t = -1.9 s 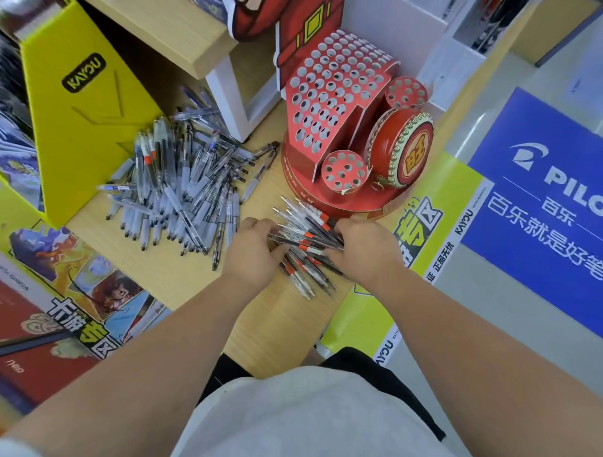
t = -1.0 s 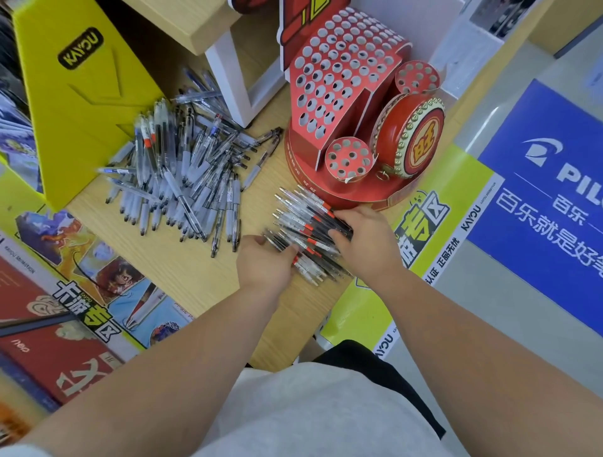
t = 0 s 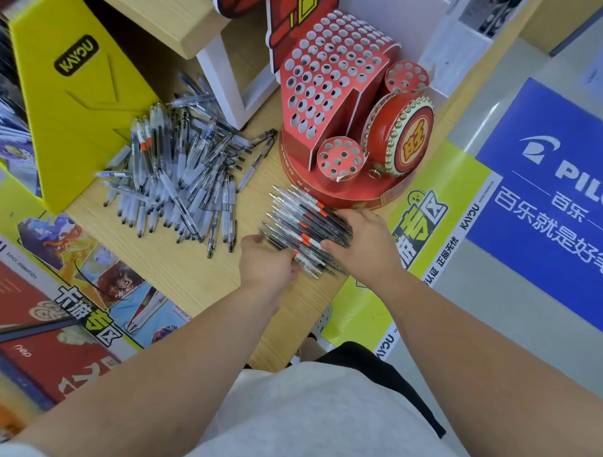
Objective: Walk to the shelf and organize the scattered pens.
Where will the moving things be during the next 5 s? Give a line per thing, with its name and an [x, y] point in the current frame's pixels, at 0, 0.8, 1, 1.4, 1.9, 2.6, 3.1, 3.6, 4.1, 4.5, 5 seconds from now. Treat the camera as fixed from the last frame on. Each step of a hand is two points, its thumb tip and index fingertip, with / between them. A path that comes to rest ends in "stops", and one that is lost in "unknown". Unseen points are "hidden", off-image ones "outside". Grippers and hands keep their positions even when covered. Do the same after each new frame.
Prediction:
few clear pens with red bands: [142, 145] [142, 145] [142, 145] [142, 145] [140, 141] [138, 137] [144, 141] [130, 134] [213, 189] [259, 238] [279, 229]
few clear pens with red bands: [150, 140] [150, 140] [150, 140] [150, 140] [156, 142] [158, 138] [199, 156] [205, 161] [276, 188] [322, 223] [310, 214]
left hand: [290, 250]/[260, 236] [168, 181]/[161, 183] [135, 159]/[128, 160] [140, 155]/[130, 142] [143, 152]/[137, 142] [154, 151]/[132, 157] [161, 158]/[137, 163] [149, 152]/[121, 155] [224, 204]/[217, 213] [271, 241]/[255, 245] [292, 232]/[286, 237]
right hand: [321, 242]/[338, 213] [233, 202]/[250, 184] [187, 184]/[209, 171] [148, 146]/[168, 141] [148, 156]/[173, 159] [164, 156]/[172, 169] [202, 178]/[201, 186] [208, 184]/[207, 195] [275, 214]/[286, 227] [331, 243]/[342, 250] [312, 232]/[319, 223]

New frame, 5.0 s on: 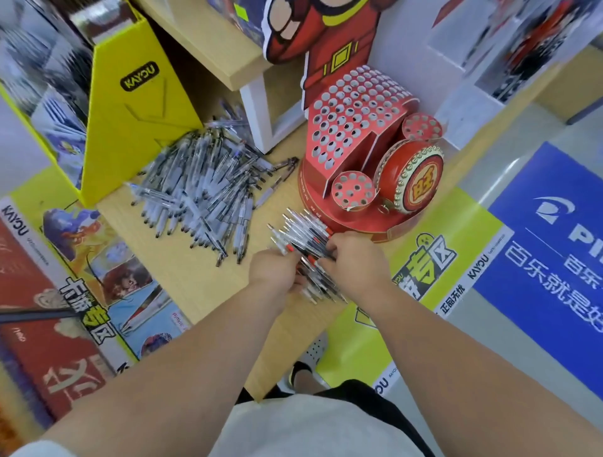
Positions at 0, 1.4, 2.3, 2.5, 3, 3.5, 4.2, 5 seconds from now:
bunch of black and red pens: [309, 253] [312, 253] [309, 254] [297, 240] stops
large pile of grey-grip pens: [203, 188] [203, 188] [203, 188] [203, 188] [217, 189] [212, 192] [214, 197] [213, 198]
few clear pens with red bands: [287, 248] [300, 253] hidden hidden hidden hidden hidden hidden
left hand: [299, 253]/[292, 257] [302, 246]/[292, 255] [288, 244]/[276, 249] [257, 223]/[245, 227] [203, 170]/[194, 149] [201, 177]/[208, 145] [207, 166]/[214, 138] [206, 169]/[212, 139]
right hand: [318, 255]/[325, 248] [332, 247]/[337, 251] [328, 248]/[334, 250] [302, 234]/[307, 230] [232, 175]/[251, 165] [213, 166]/[247, 147] [209, 158]/[252, 155] [226, 170]/[249, 167]

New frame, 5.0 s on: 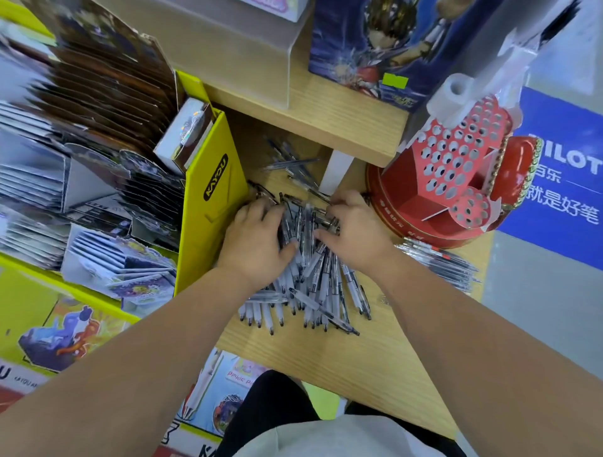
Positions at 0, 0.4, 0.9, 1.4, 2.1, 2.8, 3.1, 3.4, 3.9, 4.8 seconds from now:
bunch of black and red pens: [439, 264] [439, 264] [439, 264] [439, 264] [439, 264] [441, 281] stops
large pile of grey-grip pens: [301, 264] [299, 262] [287, 256] [296, 258] stops
clear pen with red band: hidden [324, 217] [374, 230] [371, 237] [434, 247] [442, 258] hidden hidden hidden hidden
left hand: [295, 240]/[278, 204] [324, 250]/[307, 216] [350, 281]/[336, 280] [318, 271]/[306, 284] [316, 261]/[304, 268] [431, 291]/[405, 243] [427, 295]/[401, 250] [350, 284]/[324, 261] [271, 255]/[262, 257] [281, 254]/[264, 261]
right hand: [316, 232]/[329, 218] [355, 231]/[341, 227] [416, 245]/[417, 238] [405, 258]/[409, 251] [459, 262]/[462, 253] [464, 270]/[454, 261] [461, 264]/[455, 259] [413, 268]/[407, 261] [316, 243]/[312, 247] [307, 250]/[321, 256]

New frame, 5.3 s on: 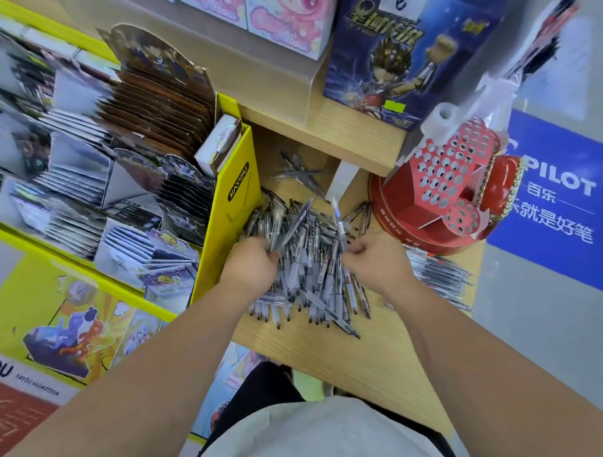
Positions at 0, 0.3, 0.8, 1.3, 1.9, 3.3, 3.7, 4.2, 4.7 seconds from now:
few clear pens with blue bands: [293, 226] [277, 211] [305, 210] [334, 253] [391, 367] [397, 369] stops
clear pen with blue band: [339, 226] [370, 245] [373, 246] [403, 293] [439, 345] [408, 365] stops
clear pen with blue band: hidden hidden hidden hidden [268, 300] [268, 300] [268, 300] [264, 296] [255, 299]
clear pen with grey grip: hidden hidden hidden hidden hidden hidden hidden [259, 298] [244, 305]
left hand: [273, 249]/[269, 262] [273, 232]/[269, 235] [299, 224]/[290, 234] [313, 275]/[304, 281] [370, 367]/[366, 364] [350, 357]/[339, 343] [251, 306]/[236, 284] [244, 294]/[249, 280] [231, 313]/[235, 291]
right hand: [344, 255]/[346, 264] [374, 279]/[378, 288] [374, 280]/[376, 287] [411, 326]/[413, 328] [454, 360]/[456, 362] [405, 360]/[401, 333] [322, 316]/[323, 296] [273, 301]/[274, 299] [276, 300]/[275, 306]

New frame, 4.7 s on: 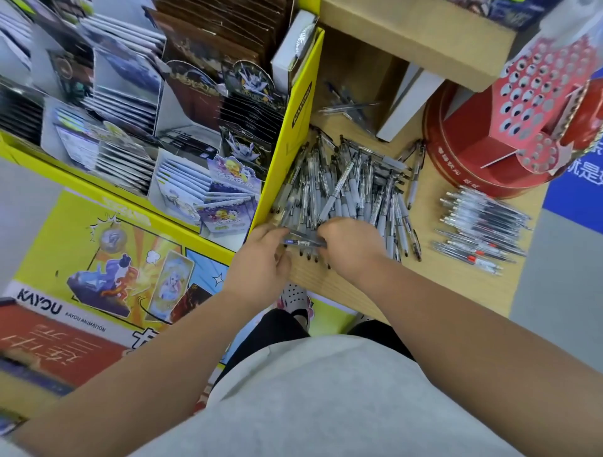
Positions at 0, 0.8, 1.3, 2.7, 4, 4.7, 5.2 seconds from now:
few clear pens with blue bands: [444, 310] [444, 310] [444, 310] [458, 322] hidden hidden hidden
clear pen with blue band: [306, 239] [438, 249] [465, 281] [454, 292] hidden hidden hidden
clear pen with grey grip: [298, 244] [378, 227] [413, 287] [447, 318] hidden hidden hidden
left hand: [286, 251]/[288, 230] [356, 239]/[365, 227] [398, 315]/[404, 305] [449, 324]/[450, 324] [317, 194]/[313, 206] [318, 174]/[308, 162] [313, 181]/[317, 183]
right hand: [328, 241]/[328, 245] [456, 270]/[459, 274] [486, 290]/[495, 295] [468, 302]/[461, 287] [369, 212]/[375, 195] stops

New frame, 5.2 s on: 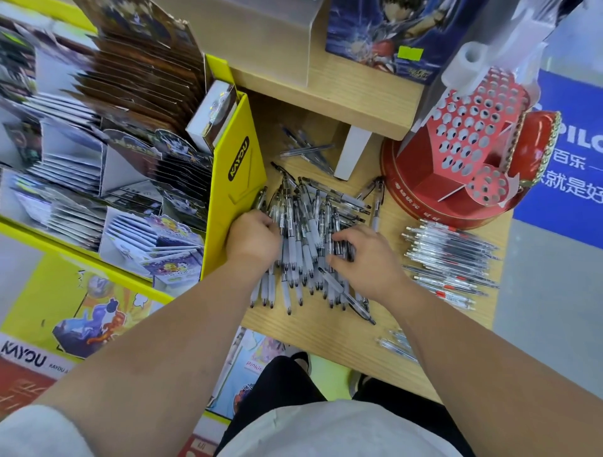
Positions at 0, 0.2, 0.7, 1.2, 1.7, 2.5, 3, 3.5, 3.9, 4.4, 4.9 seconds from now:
clear pen with blue band: [273, 209] [281, 207] [318, 228] [355, 214] [360, 218] [361, 226] [367, 233] [422, 256] [463, 290] [472, 309] [422, 319]
small bunch of clear pens: [306, 149] [306, 149] [306, 149] [306, 149] [317, 160] [318, 174] [315, 171] [319, 175] [348, 199] [393, 328] [379, 349]
left hand: [272, 223]/[276, 225] [276, 216]/[283, 218] [307, 234]/[313, 231] [305, 171]/[306, 141] [298, 164]/[311, 145] [316, 179]/[305, 174] [308, 172]/[302, 167] [310, 172]/[313, 176] [336, 203]/[350, 199] [405, 342]/[408, 350] [388, 351]/[386, 350]
right hand: [328, 254]/[333, 234] [328, 253]/[333, 234] [322, 243]/[322, 254] [354, 225]/[350, 228] [360, 230]/[355, 238] [360, 237]/[356, 250] [367, 245]/[363, 259] [420, 270]/[416, 285] [460, 300]/[463, 313] [480, 323]/[476, 315] [433, 325]/[423, 314]

